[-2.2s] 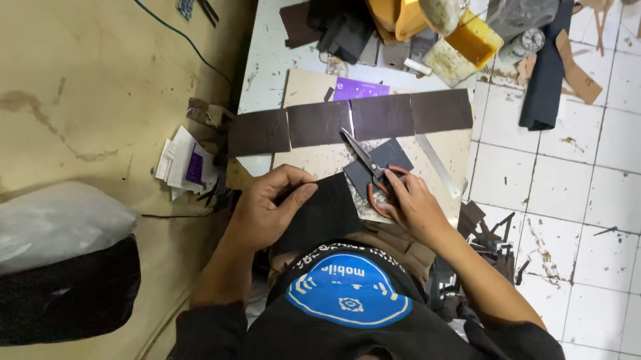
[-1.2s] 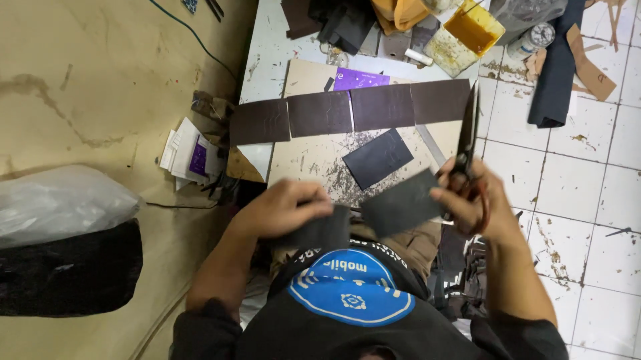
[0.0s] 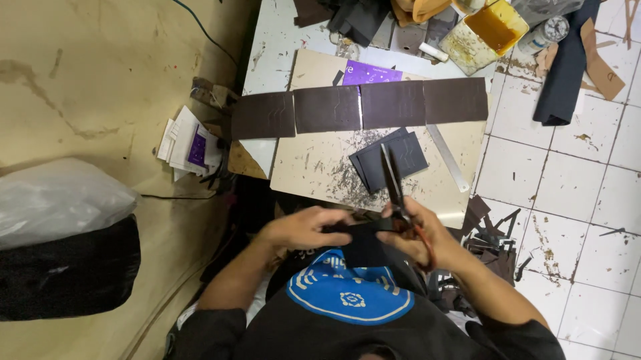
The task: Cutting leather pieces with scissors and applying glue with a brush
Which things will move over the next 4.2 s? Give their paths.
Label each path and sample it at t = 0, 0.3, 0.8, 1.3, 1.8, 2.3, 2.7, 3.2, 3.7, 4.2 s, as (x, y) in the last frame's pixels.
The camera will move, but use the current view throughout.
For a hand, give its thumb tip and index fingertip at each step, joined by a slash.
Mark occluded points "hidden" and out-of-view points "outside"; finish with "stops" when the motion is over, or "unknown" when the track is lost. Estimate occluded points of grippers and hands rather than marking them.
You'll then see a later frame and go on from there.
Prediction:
orange-handled scissors: (401, 212) (457, 150) (396, 200) (398, 208) (389, 198) (454, 172) (409, 210) (397, 201) (389, 203) (465, 156)
chain of black leather pieces: (363, 243) (331, 198) (341, 192) (338, 196) (339, 216) (322, 225) (344, 187) (342, 191) (358, 237) (341, 191)
black leather rectangle: hidden (403, 179) (393, 161) (393, 161) (393, 161) (393, 161) hidden hidden hidden hidden
black leather rectangle: hidden hidden hidden hidden hidden (400, 205) (394, 158) (394, 158) (394, 158) hidden
left hand: (351, 242)/(354, 229) (348, 171)/(345, 173) (353, 161)/(353, 161) (348, 164)/(349, 164) (349, 191)/(349, 192) (334, 205)/(329, 209) (350, 162)/(351, 165) (344, 164)/(347, 169) (357, 222)/(362, 221) (348, 170)/(350, 168)
right hand: (383, 241)/(385, 218) (425, 166)/(439, 150) (407, 192)/(389, 211) (412, 203)/(386, 220) (379, 216)/(380, 205) (423, 197)/(435, 175) (422, 211)/(395, 218) (411, 196)/(389, 211) (373, 237)/(376, 214) (436, 167)/(457, 162)

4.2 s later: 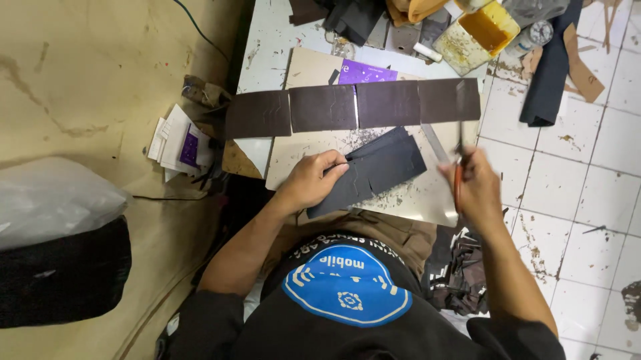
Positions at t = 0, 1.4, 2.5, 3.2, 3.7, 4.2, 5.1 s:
orange-handled scissors: (460, 155) (449, 166) (477, 161) (393, 195) (460, 177) (487, 143) (408, 194)
chain of black leather pieces: (339, 190) (332, 188) (339, 206) (340, 192) (353, 229) (350, 196) (361, 214)
black leather rectangle: hidden hidden (417, 191) (393, 159) (393, 159) hidden hidden
black leather rectangle: hidden hidden hidden hidden hidden (417, 173) (398, 156)
left hand: (345, 168)/(347, 167) (331, 165)/(333, 172) (332, 195)/(326, 203) (330, 174)/(333, 180) (348, 210)/(347, 218) (352, 174)/(350, 185) (360, 191)/(360, 192)
right hand: (432, 165)/(452, 161) (432, 179)/(437, 180) (447, 179)/(458, 161) (404, 192)/(387, 207) (430, 201)/(435, 181) (452, 160)/(467, 145) (389, 213)/(389, 194)

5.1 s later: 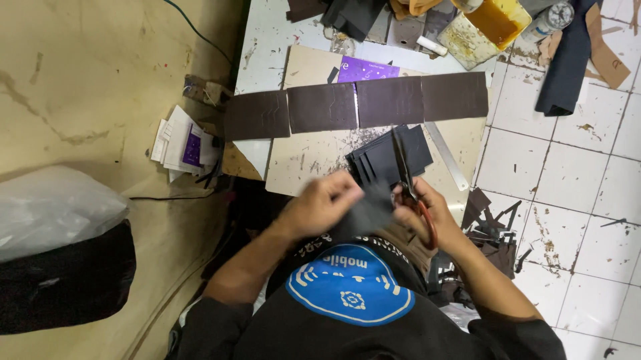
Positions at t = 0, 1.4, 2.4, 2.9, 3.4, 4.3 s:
orange-handled scissors: (412, 195) (425, 202) (398, 207) (464, 182) (411, 222) (403, 194)
chain of black leather pieces: (363, 215) (381, 231) (340, 201) (342, 244) (344, 194) (341, 199)
black leather rectangle: hidden hidden hidden (406, 220) (409, 159) (409, 159)
left hand: (361, 192)/(361, 193) (365, 229)/(377, 229) (350, 175)/(349, 173) (348, 228)/(349, 227) (350, 169)/(350, 168) (345, 176)/(343, 174)
right hand: (391, 215)/(392, 194) (400, 232)/(407, 206) (406, 207)/(389, 216) (424, 205)/(438, 184) (428, 222)/(400, 234) (412, 192)/(395, 204)

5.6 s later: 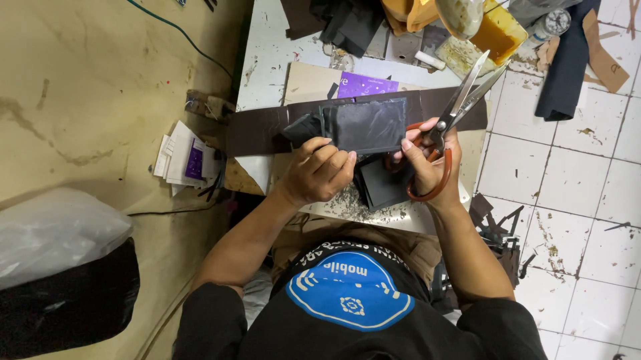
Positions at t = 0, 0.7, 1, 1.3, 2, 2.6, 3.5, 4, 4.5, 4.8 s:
orange-handled scissors: (442, 130) (466, 150) (470, 160) (469, 175) (416, 203) (451, 192) (429, 200) (455, 165) (451, 159) (480, 172)
chain of black leather pieces: (356, 126) (374, 171) (370, 194) (339, 190) (343, 206) (394, 180) (392, 185) (398, 159) (393, 154) (397, 182)
left hand: (353, 157)/(352, 159) (351, 166)/(356, 166) (370, 198)/(374, 176) (351, 173)/(352, 169) (356, 193)/(352, 185) (347, 176)/(348, 176) (364, 181)/(357, 173) (362, 191)/(370, 186) (354, 185)/(363, 177) (372, 191)/(371, 183)
right hand: (405, 140)/(423, 129) (429, 164)/(451, 140) (428, 172)/(450, 160) (433, 179)/(454, 170) (414, 206)/(400, 205) (433, 196)/(428, 188) (444, 201)/(415, 199) (425, 171)/(437, 160) (422, 162)/(436, 152) (466, 174)/(467, 162)

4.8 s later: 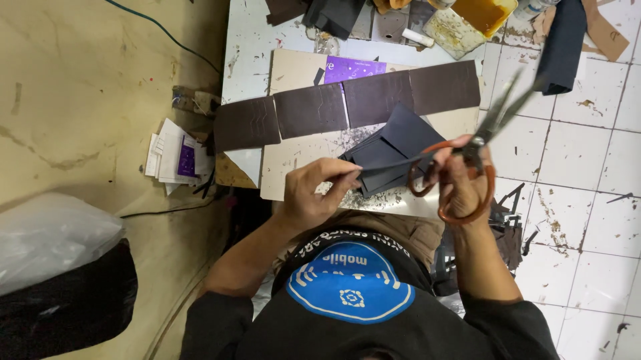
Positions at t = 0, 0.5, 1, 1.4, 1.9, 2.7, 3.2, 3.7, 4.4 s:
orange-handled scissors: (471, 150) (479, 157) (499, 162) (466, 130) (446, 111) (453, 198) (424, 203) (399, 204) (474, 175)
chain of brown leather pieces: (345, 104) (345, 102) (348, 97) (354, 104) (342, 107) (376, 219) (336, 194) (333, 201) (339, 198)
left hand: (360, 177)/(359, 168) (412, 93)/(406, 75) (424, 80)/(421, 70) (359, 130)/(359, 129) (348, 135)/(349, 132) (370, 207)/(370, 199) (349, 162)/(348, 160) (346, 173)/(345, 171) (349, 174)/(348, 176)
right hand: (457, 153)/(458, 141) (448, 158)/(462, 150) (470, 160)/(482, 153) (439, 130)/(448, 122) (410, 119)/(427, 107) (417, 217)/(435, 199) (423, 208)/(406, 198) (410, 204)/(388, 211) (438, 183)/(461, 169)

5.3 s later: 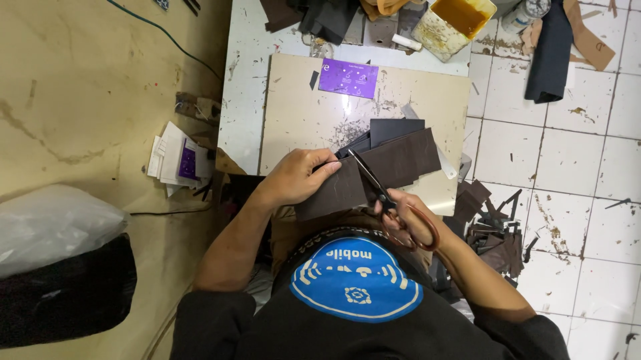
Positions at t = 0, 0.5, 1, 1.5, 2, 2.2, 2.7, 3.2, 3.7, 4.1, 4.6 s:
orange-handled scissors: (387, 200) (419, 198) (433, 197) (395, 200) (476, 172) (469, 165) (396, 200) (474, 179) (406, 217) (404, 204) (494, 146)
chain of brown leather pieces: (333, 192) (373, 215) (336, 194) (336, 200) (336, 229) (343, 196) (341, 199) (345, 236) (349, 198) (360, 237) (345, 201)
brown leather rectangle: hidden hidden hidden hidden (412, 203) (406, 162) (406, 162) (406, 162) hidden hidden hidden
brown leather rectangle: hidden hidden hidden hidden hidden hidden hidden (416, 213) (413, 164) (413, 164) hidden
left hand: (338, 166)/(338, 170) (368, 220)/(371, 211) (346, 166)/(348, 172) (342, 176)/(344, 184) (342, 214)/(350, 215) (349, 169)/(352, 174) (347, 170)/(347, 180) (354, 225)/(362, 222) (360, 170)/(361, 172) (368, 209)/(368, 216) (360, 178)/(361, 179)
right hand: (403, 196)/(377, 210) (382, 219)/(392, 196) (424, 183)/(411, 191) (400, 204)/(385, 209) (436, 191)/(451, 172) (439, 172)/(450, 170) (406, 202)/(388, 207) (439, 203)/(453, 180) (423, 217)/(391, 226) (391, 230)/(387, 207) (452, 155)/(475, 145)

